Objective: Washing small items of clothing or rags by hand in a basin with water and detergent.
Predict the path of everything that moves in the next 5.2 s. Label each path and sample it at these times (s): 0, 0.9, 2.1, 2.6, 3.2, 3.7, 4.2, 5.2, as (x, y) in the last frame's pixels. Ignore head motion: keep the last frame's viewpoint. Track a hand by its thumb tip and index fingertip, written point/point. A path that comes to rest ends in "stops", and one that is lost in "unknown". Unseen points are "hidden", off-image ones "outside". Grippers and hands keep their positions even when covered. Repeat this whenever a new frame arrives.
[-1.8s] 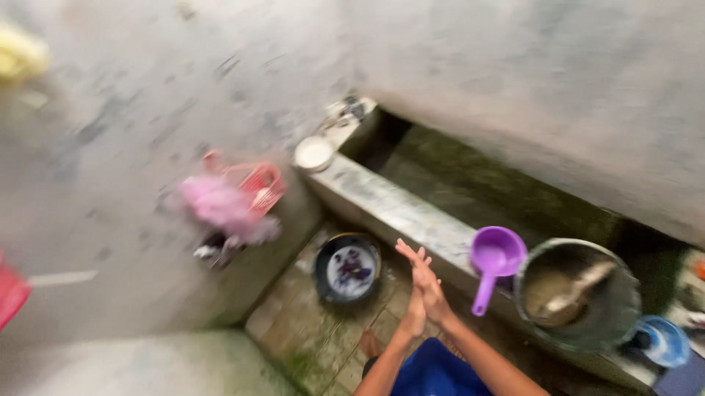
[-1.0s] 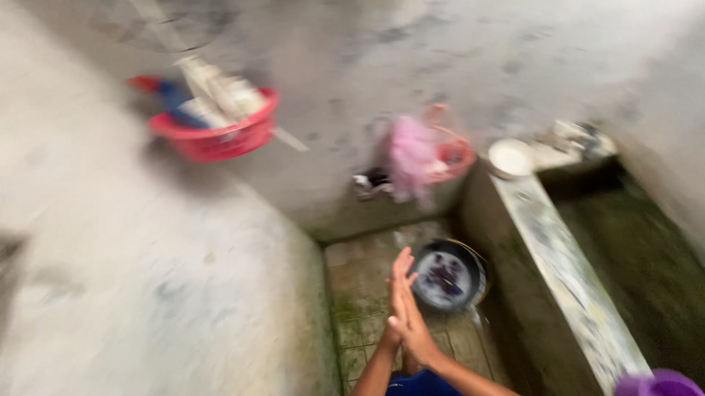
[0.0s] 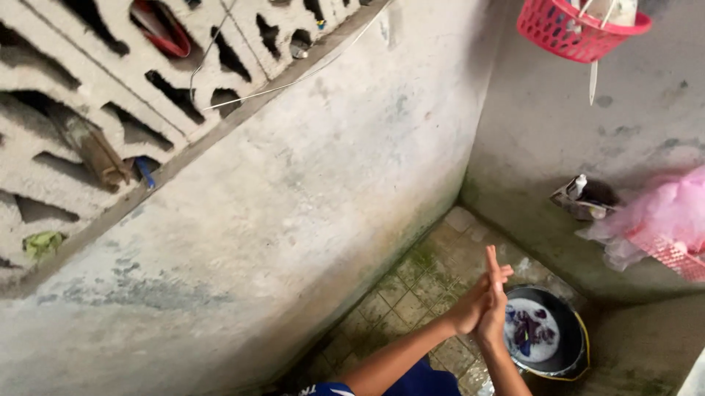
left hand: (500, 295)/(507, 265) (511, 280)/(533, 273) outside outside outside outside outside outside
right hand: (498, 282)/(492, 252) (475, 314)/(506, 291) outside outside outside outside outside outside

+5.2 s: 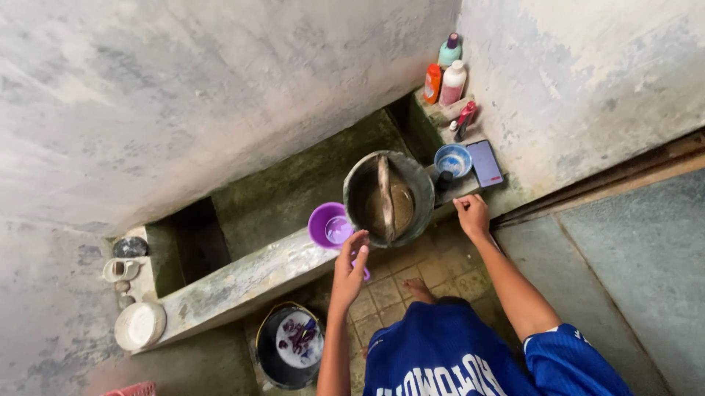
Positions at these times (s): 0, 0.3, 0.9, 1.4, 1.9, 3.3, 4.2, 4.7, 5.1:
left hand: (365, 248)/(363, 232) (349, 270)/(347, 253) (310, 336)/(306, 321) (305, 370)/(297, 358) outside/(280, 387) outside outside outside outside
right hand: (455, 198)/(460, 202) (439, 273)/(450, 266) (438, 302)/(441, 297) (347, 325)/(355, 321) outside/(270, 395) outside outside outside outside

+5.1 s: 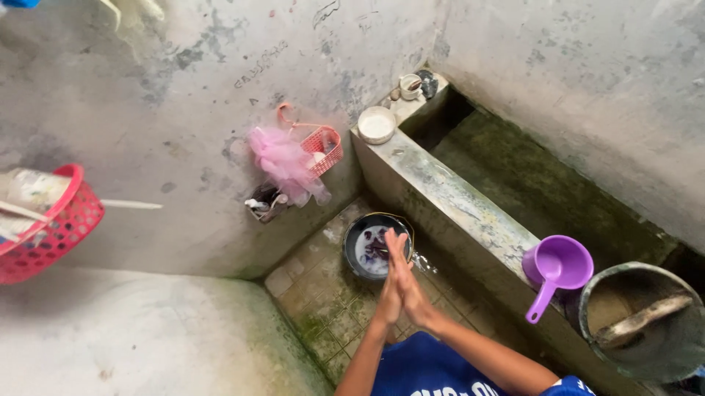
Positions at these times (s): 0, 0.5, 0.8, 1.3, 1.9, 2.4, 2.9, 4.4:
left hand: (393, 270)/(394, 238) (399, 289)/(386, 258) (391, 293)/(367, 268) (372, 261)/(372, 258) (354, 263)/(348, 267) (369, 261)/(365, 261) (370, 251)/(385, 250) (454, 231)/(460, 236)
right hand: (404, 276)/(392, 237) (401, 290)/(378, 250) (383, 244)/(374, 241) (364, 231)/(368, 234) (361, 251)/(357, 254) (375, 252)/(364, 245) (396, 271)/(391, 276) (472, 247)/(472, 235)

